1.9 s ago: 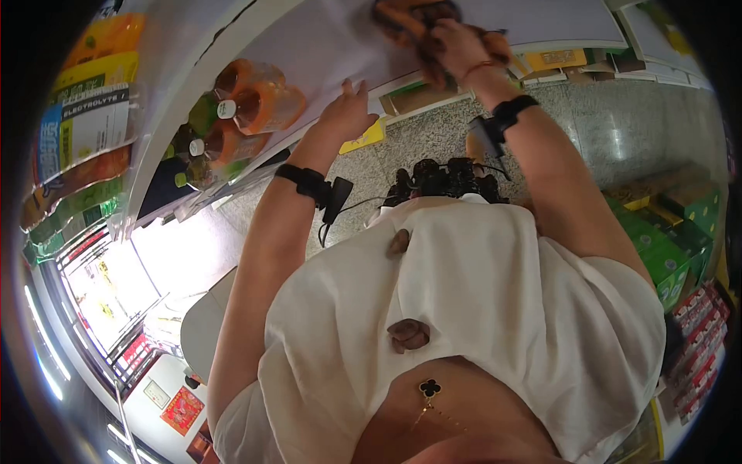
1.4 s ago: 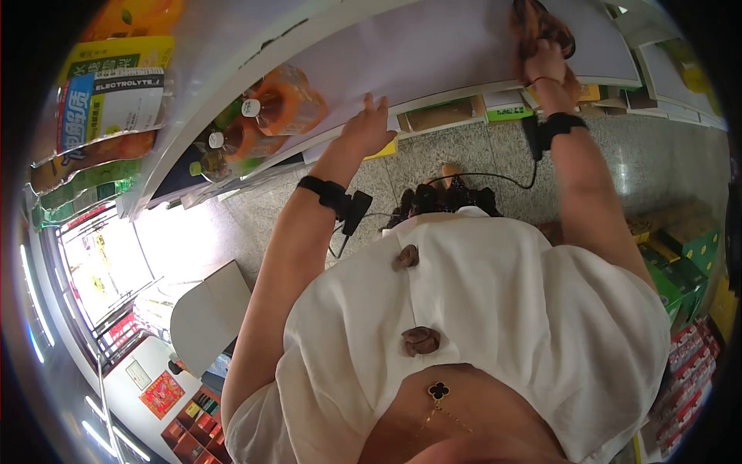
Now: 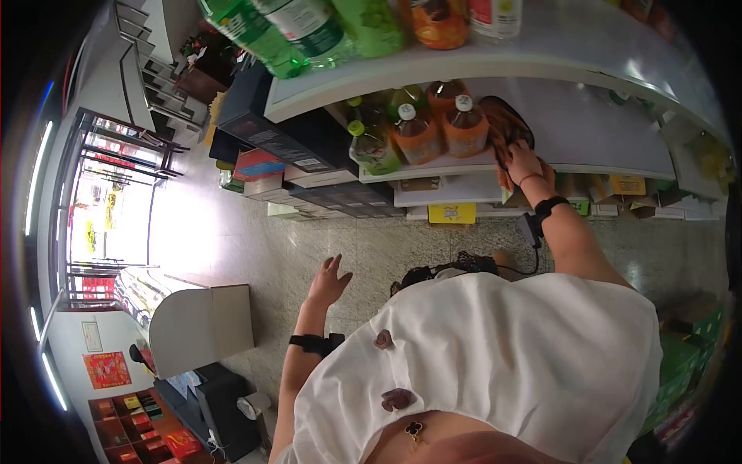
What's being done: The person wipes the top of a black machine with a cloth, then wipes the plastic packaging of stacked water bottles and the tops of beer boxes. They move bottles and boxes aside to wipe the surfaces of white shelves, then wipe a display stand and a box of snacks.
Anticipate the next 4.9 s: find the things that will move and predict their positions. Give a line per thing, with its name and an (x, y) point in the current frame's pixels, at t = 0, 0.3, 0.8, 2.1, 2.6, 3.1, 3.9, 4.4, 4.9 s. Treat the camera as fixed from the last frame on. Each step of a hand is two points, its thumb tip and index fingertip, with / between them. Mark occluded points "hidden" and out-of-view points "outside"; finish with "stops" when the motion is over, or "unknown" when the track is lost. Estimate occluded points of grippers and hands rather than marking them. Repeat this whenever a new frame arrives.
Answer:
orange cloth with dark trim: (510, 137) (511, 138) (520, 148) (209, 204) (204, 169) (218, 169) (207, 144) (237, 95) (249, 53)
left hand: (350, 275)/(338, 255) (327, 260)/(317, 240) (268, 211)/(262, 192) (194, 233)/(194, 222) (181, 218)/(183, 210) (174, 205)/(176, 199) (201, 117)/(206, 111) (230, 77)/(237, 71) (259, 45)/(268, 40)
right hand: (509, 158)/(511, 150) (510, 157)/(515, 152) (519, 149)/(521, 147) (211, 207)/(212, 200) (207, 169)/(207, 166) (218, 167)/(221, 164) (210, 140)/(210, 139) (236, 94)/(241, 92) (247, 52)/(250, 51)

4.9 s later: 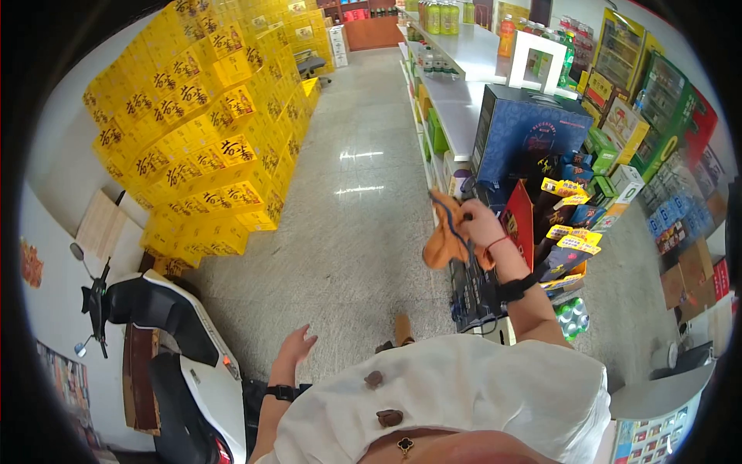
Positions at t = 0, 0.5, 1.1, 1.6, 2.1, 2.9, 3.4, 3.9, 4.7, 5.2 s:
orange cloth with dark trim: (451, 233) (459, 67) (465, 73) (455, 62) (445, 52) (436, 42) (458, 53) (456, 51) (504, 76) (455, 56)
left hand: (316, 338)/(306, 326) (333, 232)/(327, 224) (342, 189)/(340, 185) (328, 153)/(329, 151) (362, 107)/(367, 101) (413, 52)/(417, 42) (422, 48)/(429, 36) stops
right hand: (460, 224)/(461, 216) (469, 64)/(471, 54) (460, 73)/(468, 63) (445, 63)/(451, 53) (439, 53)/(443, 44) (429, 42)/(434, 36) (457, 52)/(462, 48) (454, 48)/(459, 47) (503, 73)/(508, 72) (451, 55)/(458, 53)

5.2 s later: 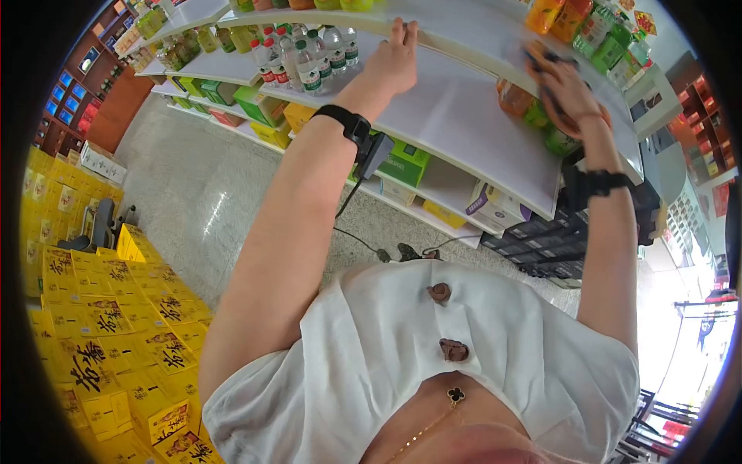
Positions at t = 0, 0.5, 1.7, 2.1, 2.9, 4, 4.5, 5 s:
orange cloth with dark trim: (554, 90) (553, 110) (399, 109) (472, 134) (382, 92) (548, 183) (396, 98) (474, 137)
left hand: (404, 63)/(411, 24) (399, 61)/(406, 24) (391, 63)/(404, 30) (354, 125)/(355, 107) (344, 122)/(352, 108) (351, 119)/(351, 111) (345, 124)/(352, 112) (351, 123)/(350, 111)
right hand: (543, 87)/(540, 73) (555, 134)/(546, 109) (391, 123)/(389, 107) (466, 148)/(470, 135) (370, 101)/(378, 89) (525, 181)/(533, 167) (386, 109)/(389, 94) (460, 146)/(470, 135)

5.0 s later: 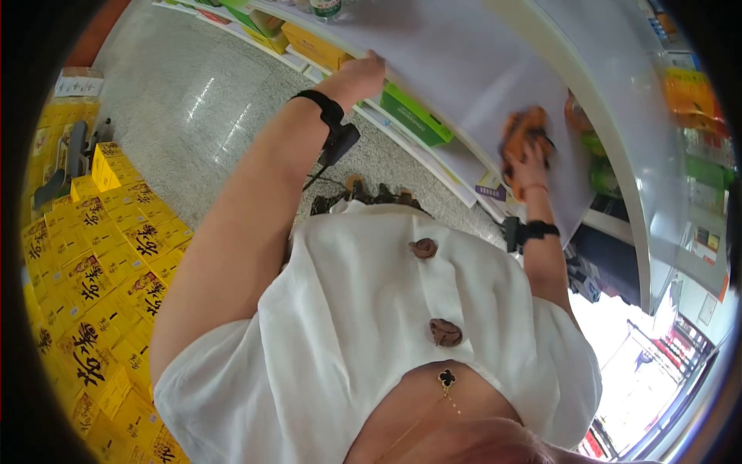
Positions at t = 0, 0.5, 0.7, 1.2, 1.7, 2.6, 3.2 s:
orange cloth with dark trim: (525, 148) (554, 184) (505, 108) (522, 135) (560, 176) (390, 54) (237, 54)
left hand: (375, 79)/(376, 58) (409, 107)/(429, 88) (409, 104)/(431, 88) (412, 103)/(429, 89) (413, 122)/(428, 92) (218, 210)/(212, 199) (187, 188)/(184, 183)
right hand: (506, 154)/(522, 140) (538, 184)/(552, 171) (490, 122)/(497, 98) (511, 155)/(517, 133) (547, 178)/(562, 164) (381, 76)/(384, 44) (238, 59)/(241, 39)

